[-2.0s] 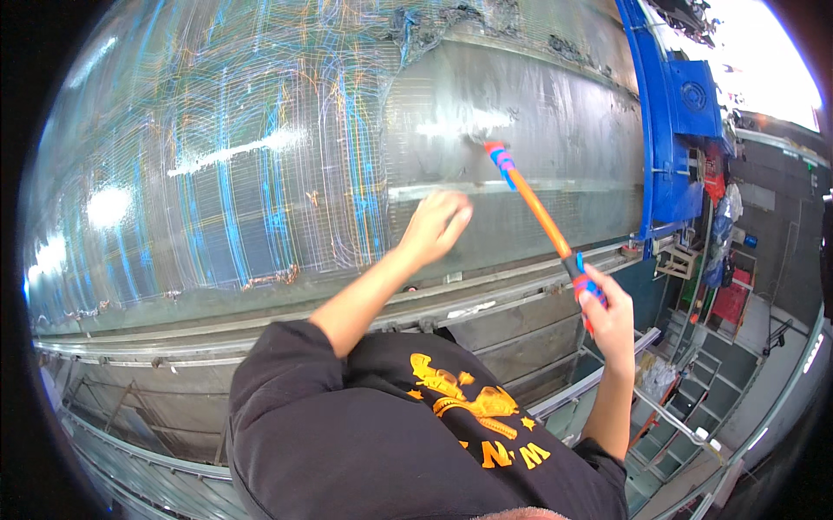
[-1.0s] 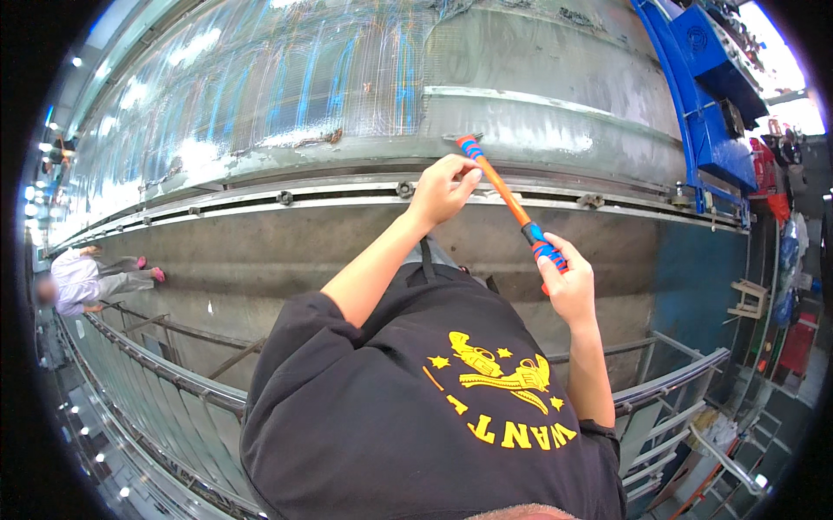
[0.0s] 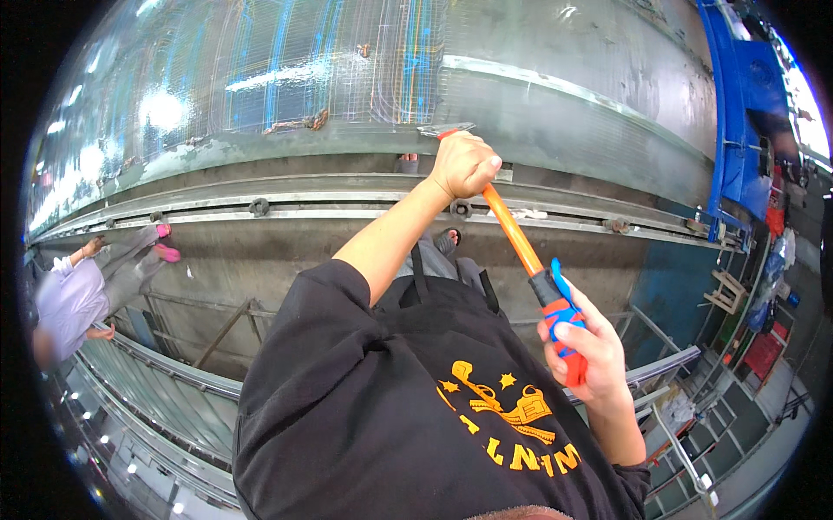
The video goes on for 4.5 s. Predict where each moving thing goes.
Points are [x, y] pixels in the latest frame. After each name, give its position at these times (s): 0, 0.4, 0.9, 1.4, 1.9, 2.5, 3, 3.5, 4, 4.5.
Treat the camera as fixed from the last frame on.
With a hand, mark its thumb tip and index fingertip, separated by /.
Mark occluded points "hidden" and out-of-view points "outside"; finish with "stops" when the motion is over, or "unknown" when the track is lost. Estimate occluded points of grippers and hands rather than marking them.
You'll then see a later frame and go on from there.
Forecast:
orange long-handled scraper with red and blue grip: [518, 242] [524, 180] [518, 13] [557, 2] [554, 207] [536, 102] outside [551, 121] [520, 248] [525, 91]
left hand: [500, 163]/[483, 171] [496, 132]/[482, 135] outside outside [527, 140]/[500, 146] [505, 54]/[489, 62] outside [529, 64]/[509, 74] [498, 163]/[480, 173] [490, 43]/[478, 54]
right hand: [563, 332]/[557, 279] [599, 273]/[579, 227] [569, 35]/[561, 42] [605, 7]/[586, 20] [628, 284]/[599, 248] [605, 151]/[582, 141] outside [626, 193]/[603, 163] [556, 349]/[567, 295] [588, 162]/[578, 121]

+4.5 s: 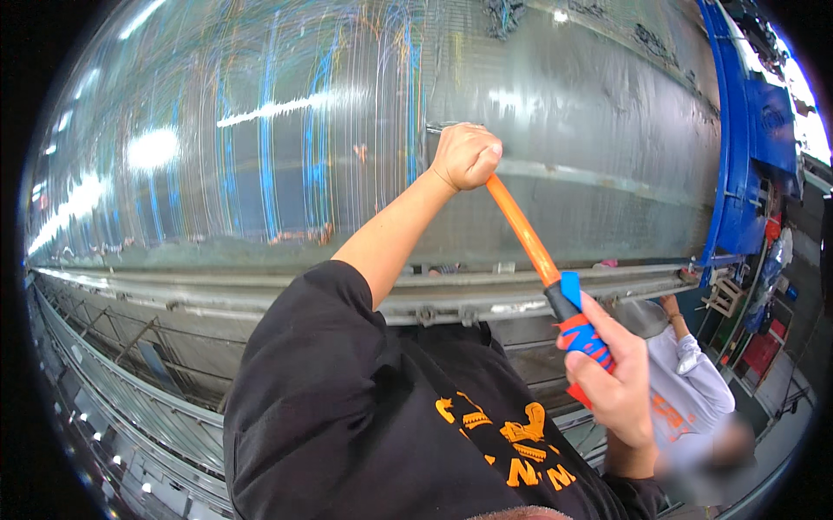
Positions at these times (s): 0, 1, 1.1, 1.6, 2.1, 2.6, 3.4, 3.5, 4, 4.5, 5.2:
orange long-handled scraper with red and blue grip: [531, 243] [569, 270] [548, 319] [525, 317] [561, 75] [566, 64] [579, 50] [579, 9] [579, 17] [577, 29] [583, 130]
left hand: [497, 152]/[482, 161] [555, 165]/[527, 169] [541, 233]/[515, 230] [507, 238]/[491, 232] [516, 40]/[504, 43] [515, 31]/[504, 38] [533, 12]/[525, 24] outside/[521, 8] outside/[520, 7] [520, 3]/[510, 17] [539, 76]/[521, 84]
right hand: [574, 357]/[576, 299] [594, 400]/[606, 338] [569, 430]/[581, 381] [549, 411]/[555, 373] [626, 131]/[609, 109] [643, 80]/[622, 77] [654, 28]/[638, 44] [650, 15]/[637, 31] [652, 16]/[632, 22] outside/[626, 8] [667, 207]/[652, 179]

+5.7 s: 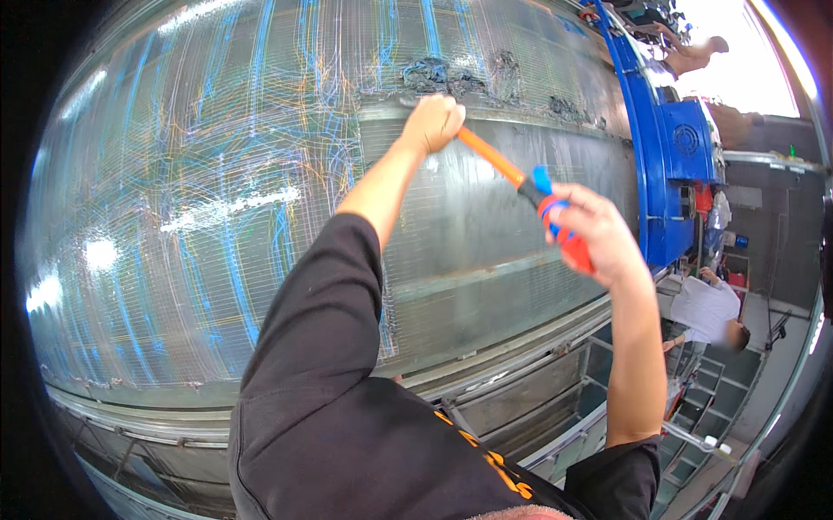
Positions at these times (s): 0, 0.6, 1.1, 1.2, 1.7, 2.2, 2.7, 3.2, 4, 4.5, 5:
orange long-handled scraper with red and blue grip: [502, 165] [500, 403] [483, 436] [483, 435] [489, 419] [483, 321] [471, 187] [492, 408] [461, 388] [452, 208] [475, 331]
left hand: [464, 118]/[453, 125] [475, 347]/[460, 344] [463, 380]/[448, 379] [464, 381]/[450, 375] [451, 362]/[441, 362] [431, 251]/[422, 256] [427, 129]/[416, 137] [466, 348]/[451, 349] [427, 332]/[416, 333] [429, 138]/[415, 142] [450, 246]/[434, 251]
right hand: [559, 218]/[546, 204] [550, 462]/[538, 429] [521, 482]/[513, 456] [521, 482]/[513, 454] [535, 473]/[526, 440] [553, 394]/[536, 349] [546, 248]/[523, 224] [538, 458]/[525, 431] [521, 459]/[509, 426] [500, 283]/[488, 254] [501, 426]/[522, 393]

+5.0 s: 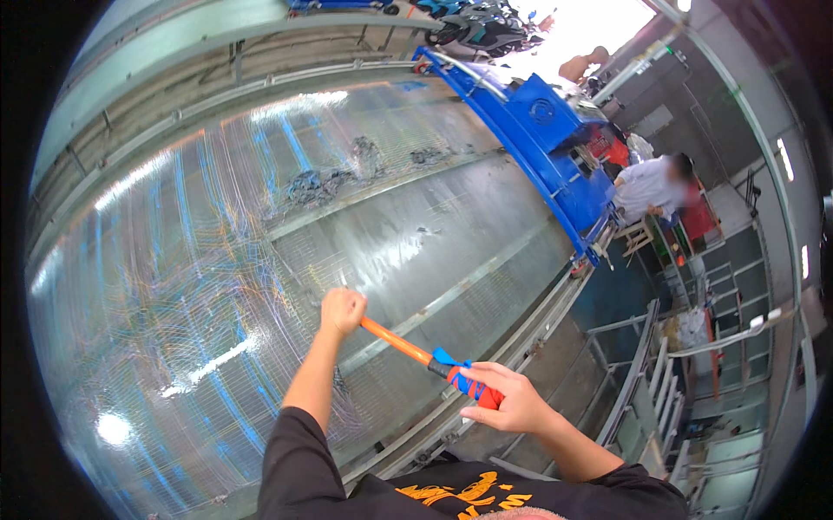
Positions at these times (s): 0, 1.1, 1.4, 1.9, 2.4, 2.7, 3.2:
orange long-handled scraper with red and blue grip: [406, 347] [464, 467] [452, 454] [411, 420] [453, 454] [453, 454] [386, 381]
left hand: [362, 298]/[354, 310] [418, 427]/[409, 433] [407, 422]/[399, 427] [368, 382]/[362, 389] [409, 402]/[401, 419] [402, 409]/[399, 425] [339, 338]/[342, 356]
right hand: [464, 408]/[463, 369] [527, 500]/[508, 483] [526, 488]/[502, 477] [482, 462]/[458, 447] [523, 485]/[503, 475] [529, 486]/[509, 475] [465, 419]/[439, 404]

